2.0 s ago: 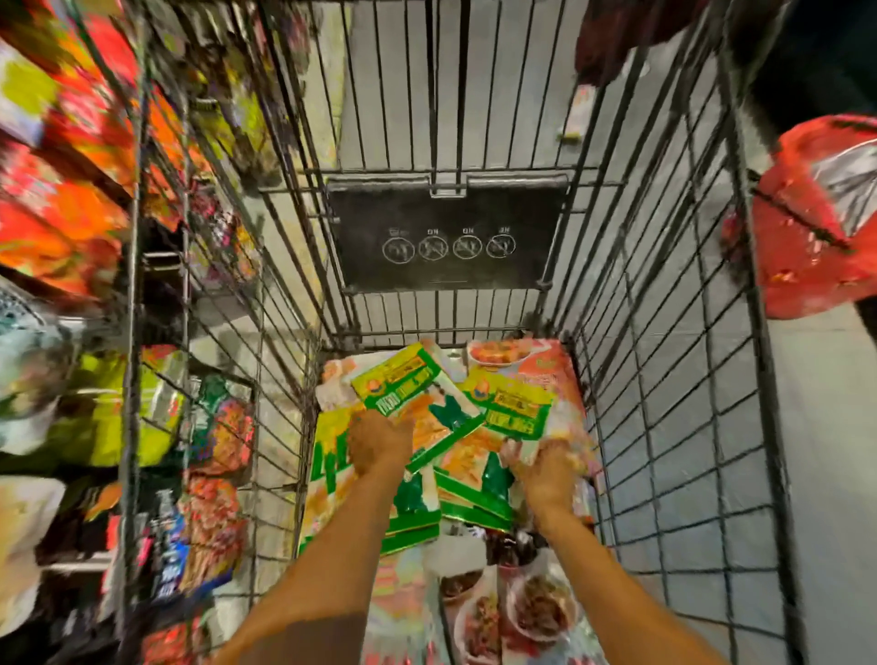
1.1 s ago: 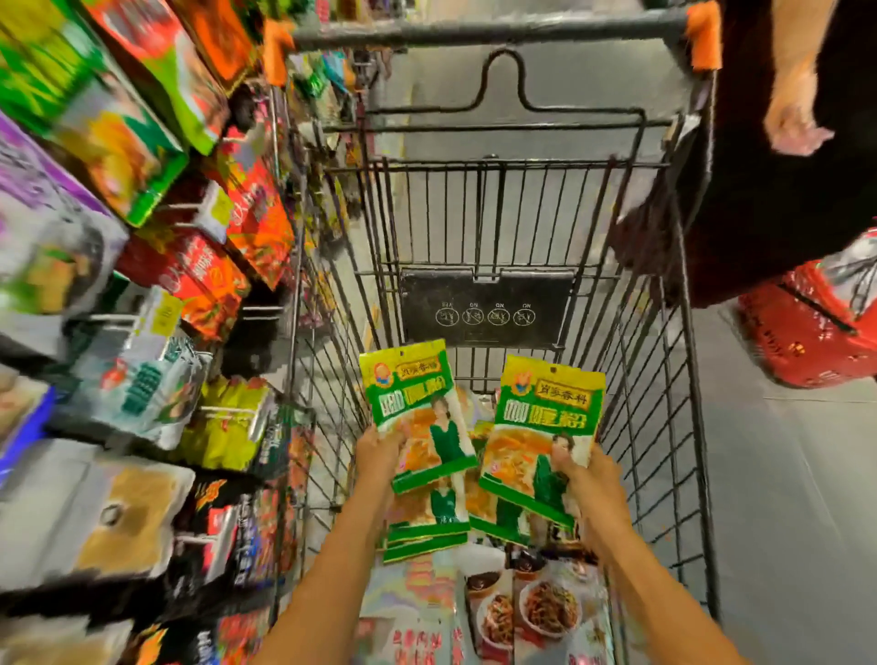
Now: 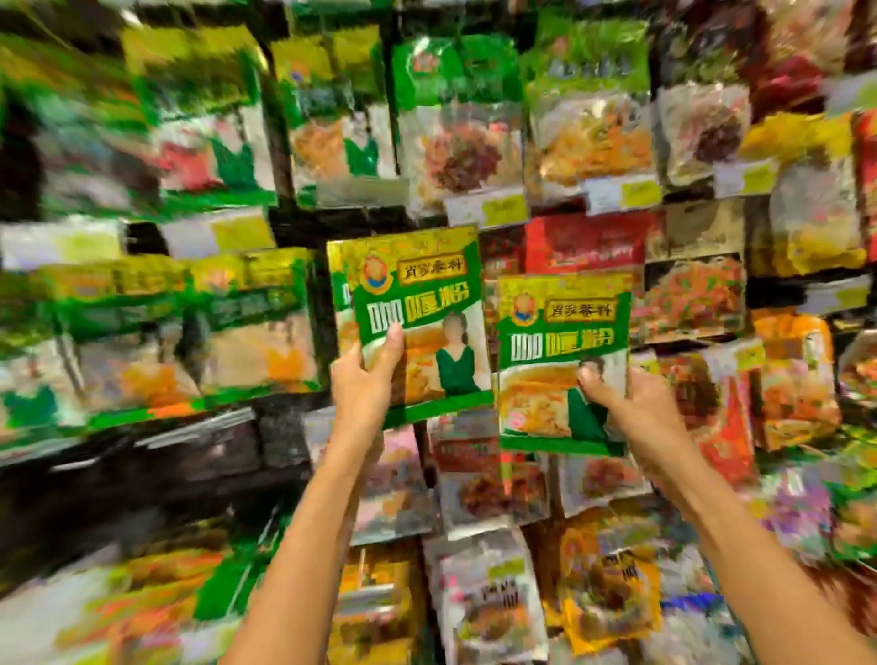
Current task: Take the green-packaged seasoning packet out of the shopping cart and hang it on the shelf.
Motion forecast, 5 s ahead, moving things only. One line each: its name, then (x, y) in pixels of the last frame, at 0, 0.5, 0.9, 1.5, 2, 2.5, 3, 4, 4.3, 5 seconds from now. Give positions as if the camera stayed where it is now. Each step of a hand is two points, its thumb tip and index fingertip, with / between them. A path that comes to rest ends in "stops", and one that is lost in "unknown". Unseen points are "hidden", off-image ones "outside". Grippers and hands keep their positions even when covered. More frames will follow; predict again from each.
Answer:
green curry powder packet: (563, 362) (382, 305) (382, 307) (400, 295) hidden hidden hidden hidden hidden hidden
green curry powder packet: (415, 325) (219, 294) (224, 293) (304, 306) (366, 309) (363, 301) (361, 299) (363, 303) (372, 294) hidden
left hand: (396, 327)/(400, 328) (210, 296)/(220, 304) (216, 295)/(229, 303) (294, 303)/(305, 314) (238, 236)/(223, 216) (243, 227)/(225, 200) (241, 228)/(223, 198) (238, 229)/(224, 198) (397, 339)/(398, 322) outside
right hand: (578, 367)/(583, 384) (400, 307)/(402, 313) (393, 301)/(402, 312) (401, 299)/(400, 301) (405, 293)/(403, 316) (398, 290)/(408, 302) (401, 289)/(412, 298) (410, 294)/(418, 311) (537, 359)/(527, 370) outside

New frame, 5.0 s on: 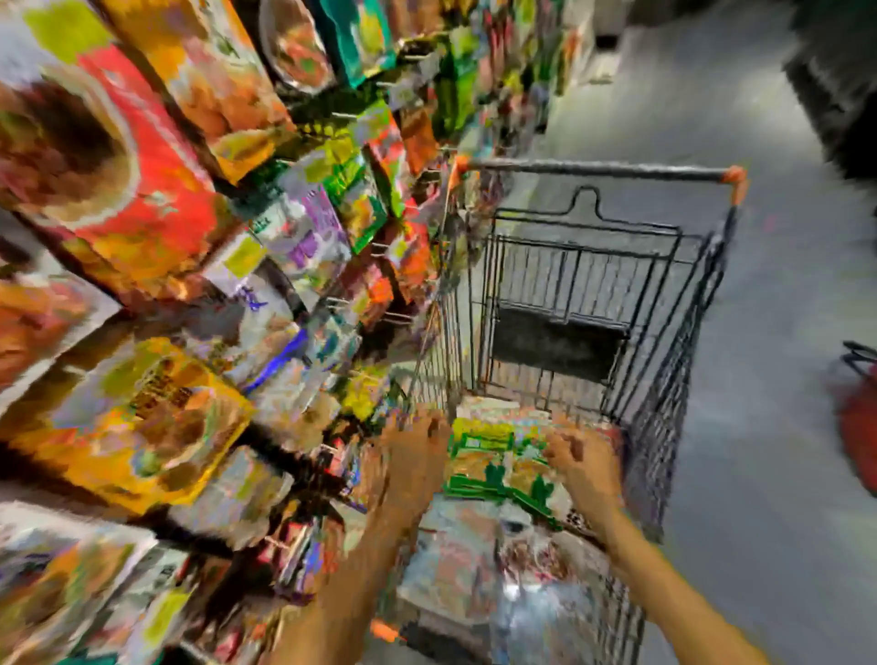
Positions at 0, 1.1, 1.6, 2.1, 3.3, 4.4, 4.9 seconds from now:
green curry powder packet: (532, 473) (547, 471) (561, 469) (573, 418) hidden hidden hidden
green curry powder packet: (478, 457) (491, 456) (479, 432) (482, 395) hidden hidden hidden
left hand: (442, 417)/(443, 418) (478, 452)/(458, 446) (466, 429)/(460, 431) (467, 398)/(464, 393) unknown
right hand: (551, 437)/(544, 455) (542, 479)/(555, 486) (556, 482)/(563, 482) (580, 428)/(579, 425) unknown

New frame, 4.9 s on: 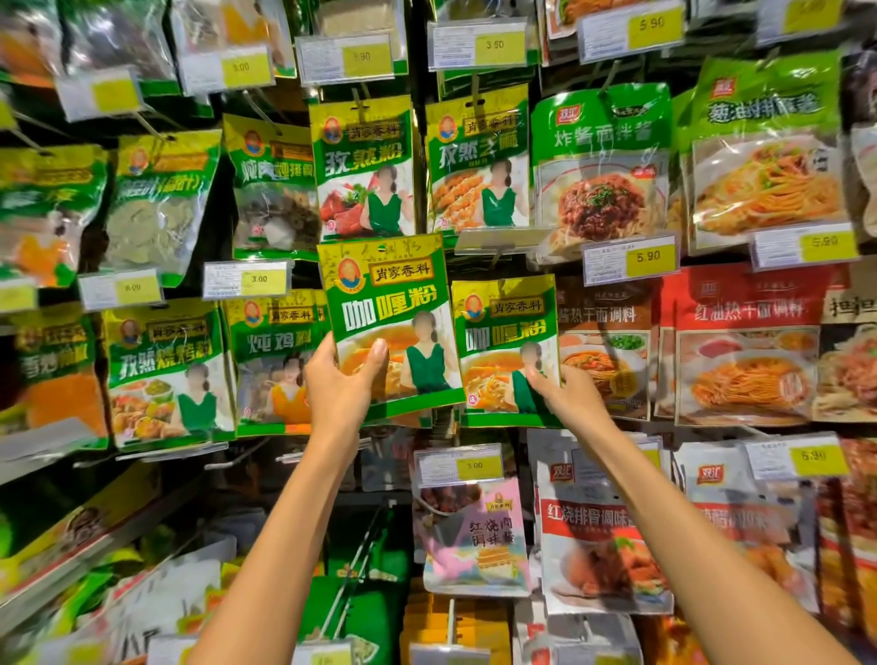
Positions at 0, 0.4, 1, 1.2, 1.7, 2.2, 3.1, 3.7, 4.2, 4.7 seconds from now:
green curry powder packet: (507, 351) (534, 322) hidden hidden hidden hidden hidden hidden hidden hidden
green curry powder packet: (391, 328) (464, 351) (512, 355) (511, 353) (504, 351) (506, 350) hidden hidden hidden hidden
left hand: (383, 338)/(367, 320) (453, 363)/(442, 348) (385, 272)/(367, 243) (384, 277)/(370, 250) (384, 280)/(369, 251) (382, 280)/(369, 248) outside outside outside outside
right hand: (524, 369)/(525, 382) (501, 342)/(491, 349) (530, 342)/(537, 358) (525, 340)/(528, 356) (516, 346)/(528, 370) (522, 349)/(539, 368) outside unknown

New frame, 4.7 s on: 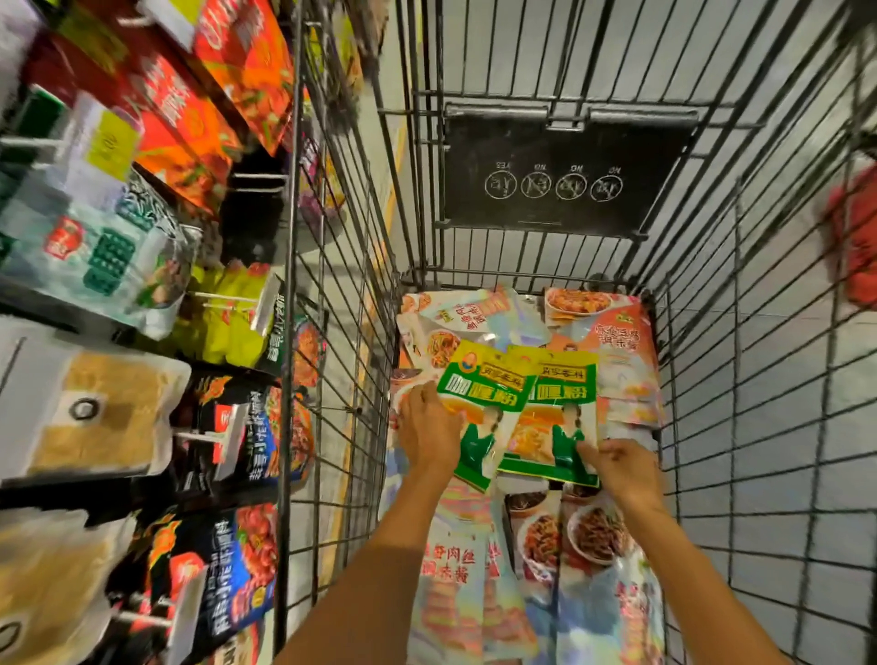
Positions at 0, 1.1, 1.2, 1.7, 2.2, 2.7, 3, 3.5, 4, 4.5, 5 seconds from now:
green curry powder packet: (552, 417) (666, 181) hidden hidden hidden hidden hidden hidden hidden hidden hidden
green curry powder packet: (480, 409) (301, 207) hidden hidden hidden hidden hidden hidden hidden hidden hidden
left hand: (455, 404)/(430, 377) (273, 234)/(284, 255) unknown
right hand: (574, 443)/(590, 454) (653, 229)/(666, 232) (709, 51)/(792, 90) unknown

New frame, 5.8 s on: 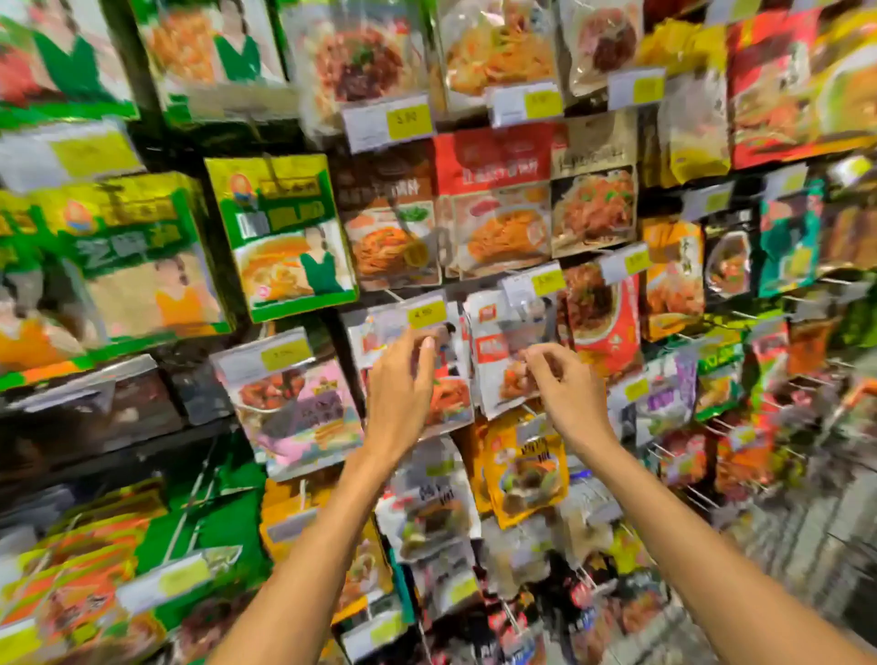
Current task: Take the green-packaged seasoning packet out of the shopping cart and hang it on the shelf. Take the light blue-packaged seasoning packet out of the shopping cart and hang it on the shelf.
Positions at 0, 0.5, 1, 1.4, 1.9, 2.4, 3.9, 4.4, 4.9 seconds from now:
light blue seasoning sauce packet: hidden outside outside outside outside outside (669, 612) (702, 655) outside
left hand: (428, 341)/(436, 345) (693, 588)/(697, 596) outside outside outside outside (676, 596)/(681, 596) (703, 631)/(719, 637) (729, 662)/(737, 664)
right hand: (528, 349)/(519, 366) outside outside outside outside outside outside outside outside

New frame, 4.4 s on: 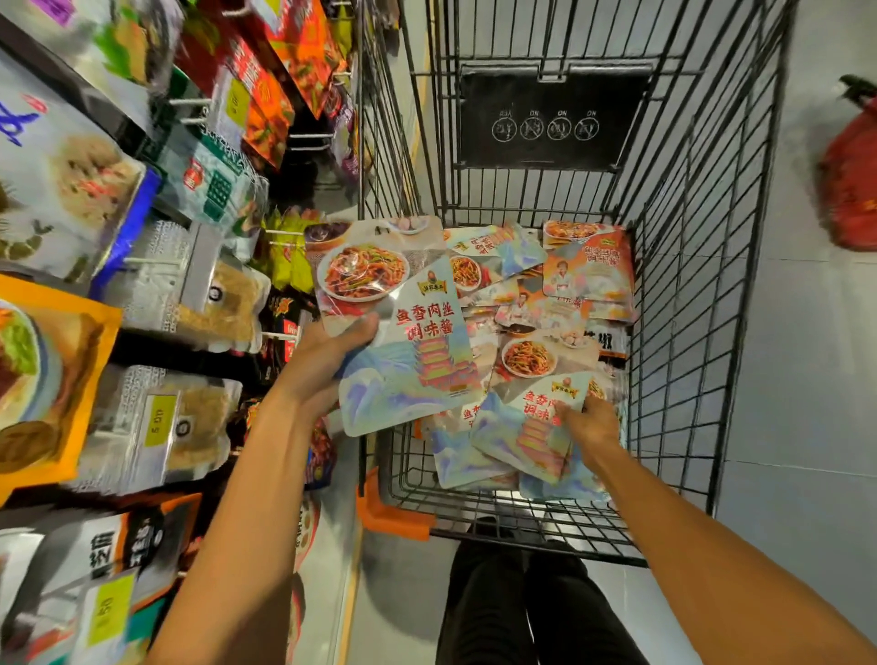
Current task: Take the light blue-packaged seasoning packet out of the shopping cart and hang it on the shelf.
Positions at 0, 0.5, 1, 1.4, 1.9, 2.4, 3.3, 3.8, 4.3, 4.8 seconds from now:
light blue seasoning sauce packet: (395, 322) (429, 320) (426, 303) (356, 226) hidden hidden hidden hidden hidden hidden
light blue seasoning sauce packet: (534, 404) (569, 394) (575, 371) (562, 245) hidden hidden hidden hidden hidden hidden
left hand: (378, 319)/(394, 308) (414, 316)/(421, 308) (418, 303)/(422, 305) (330, 234)/(338, 243) unknown
right hand: (557, 403)/(563, 406) (592, 395)/(588, 396) (567, 369)/(571, 364) (565, 260)/(570, 237) unknown

